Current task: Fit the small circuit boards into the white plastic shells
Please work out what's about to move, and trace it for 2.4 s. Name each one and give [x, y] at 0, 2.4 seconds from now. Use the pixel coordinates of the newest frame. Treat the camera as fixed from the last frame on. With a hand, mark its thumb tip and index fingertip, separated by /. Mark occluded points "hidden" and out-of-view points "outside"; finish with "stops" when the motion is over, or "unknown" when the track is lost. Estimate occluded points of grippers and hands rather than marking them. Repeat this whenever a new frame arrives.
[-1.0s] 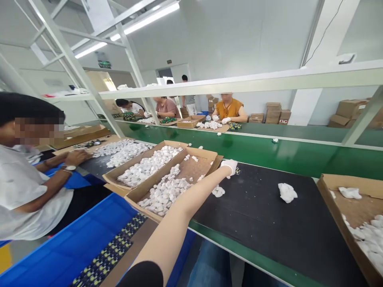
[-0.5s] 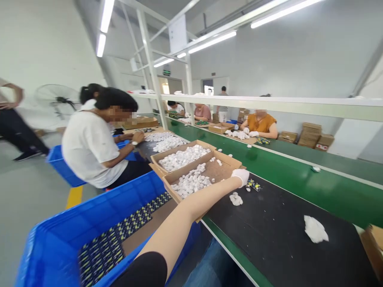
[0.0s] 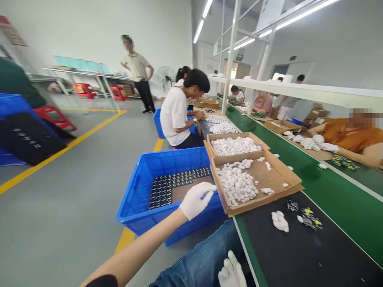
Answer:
left hand: [212, 193]/[217, 190] [179, 178]/[177, 175]

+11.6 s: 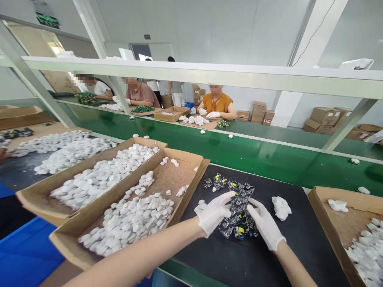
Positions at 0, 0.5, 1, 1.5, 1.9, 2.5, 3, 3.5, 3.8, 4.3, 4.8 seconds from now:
long black circuit board strip: [238, 199] [236, 196] [236, 212] [229, 200] stops
long circuit board strip with yellow components: [244, 214] [250, 202] stops
black and yellow circuit board section: [236, 211] [252, 219] [264, 208] [254, 257] [237, 234] [235, 228] [235, 230] [239, 233] [245, 233] [229, 245] [248, 246]
small circuit board with yellow transformer: hidden hidden hidden hidden hidden hidden hidden hidden [232, 228] [227, 239] [222, 251]
left hand: [229, 215]/[236, 191] [235, 226]/[243, 193] [232, 210]/[247, 200] [239, 254]/[241, 219] [234, 241]/[230, 222] [233, 240]/[222, 219] [231, 244]/[225, 222] [240, 251]/[232, 226] [243, 255]/[237, 225] [215, 248]/[216, 227] [223, 237]/[221, 225]

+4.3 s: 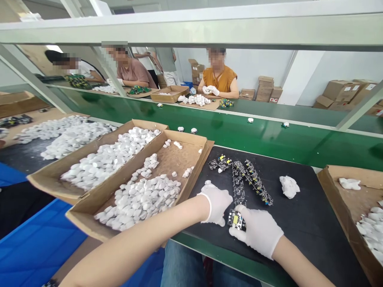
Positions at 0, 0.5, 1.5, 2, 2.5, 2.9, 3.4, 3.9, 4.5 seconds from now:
black and yellow circuit board section: [238, 221] [257, 222] [261, 240] [252, 234] [262, 244] [271, 253] [288, 241] [282, 242] outside
small circuit board with yellow transformer: [237, 216] [231, 227] stops
small circuit board with yellow transformer: hidden hidden hidden hidden hidden hidden [260, 238] [238, 230] [238, 230]
left hand: [225, 224]/[225, 205] [232, 214]/[229, 204] [222, 204]/[227, 198] [222, 210]/[227, 206] [244, 236]/[248, 214] [274, 266]/[257, 241] [268, 248]/[265, 225] [267, 259]/[268, 230] outside/[284, 271]
right hand: [234, 228]/[237, 214] [258, 235]/[253, 204] [269, 247]/[263, 230] [266, 248]/[259, 229] [271, 251]/[264, 230] [268, 261]/[263, 238] [281, 243]/[277, 224] [280, 247]/[279, 230] outside/[298, 267]

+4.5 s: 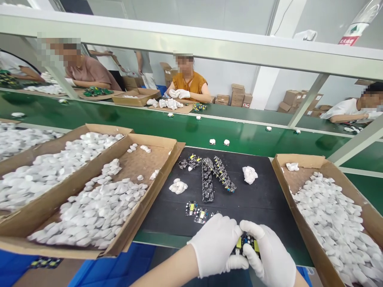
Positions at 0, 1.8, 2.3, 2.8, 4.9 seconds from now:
long black circuit board strip: [207, 180] [212, 181] [245, 178] [271, 173] [260, 178]
long circuit board strip with yellow components: [224, 175] [220, 171] [254, 178] [276, 177] [276, 177]
black and yellow circuit board section: [247, 244] [245, 215] stops
small circuit board with yellow transformer: [239, 243] [228, 226] stops
left hand: [254, 269]/[238, 237] [210, 176]/[214, 173] [255, 178]/[256, 165] [273, 195]/[283, 182] [204, 173]/[210, 166]
right hand: [247, 249]/[243, 227] [213, 186]/[217, 173] [252, 174]/[242, 173] [271, 182]/[274, 172] [284, 173]/[278, 169]

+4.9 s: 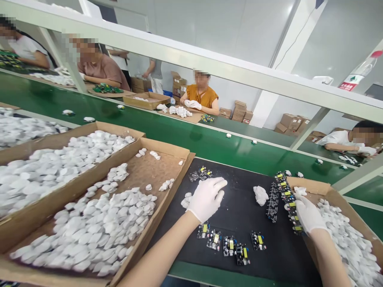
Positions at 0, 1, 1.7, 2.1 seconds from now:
left hand: [221, 192]/[227, 184] [234, 215]/[222, 204] [234, 221]/[233, 202] [232, 225]/[230, 205]
right hand: [297, 199]/[289, 194] [232, 216]/[233, 201] [228, 217]/[229, 201] [230, 221]/[233, 210]

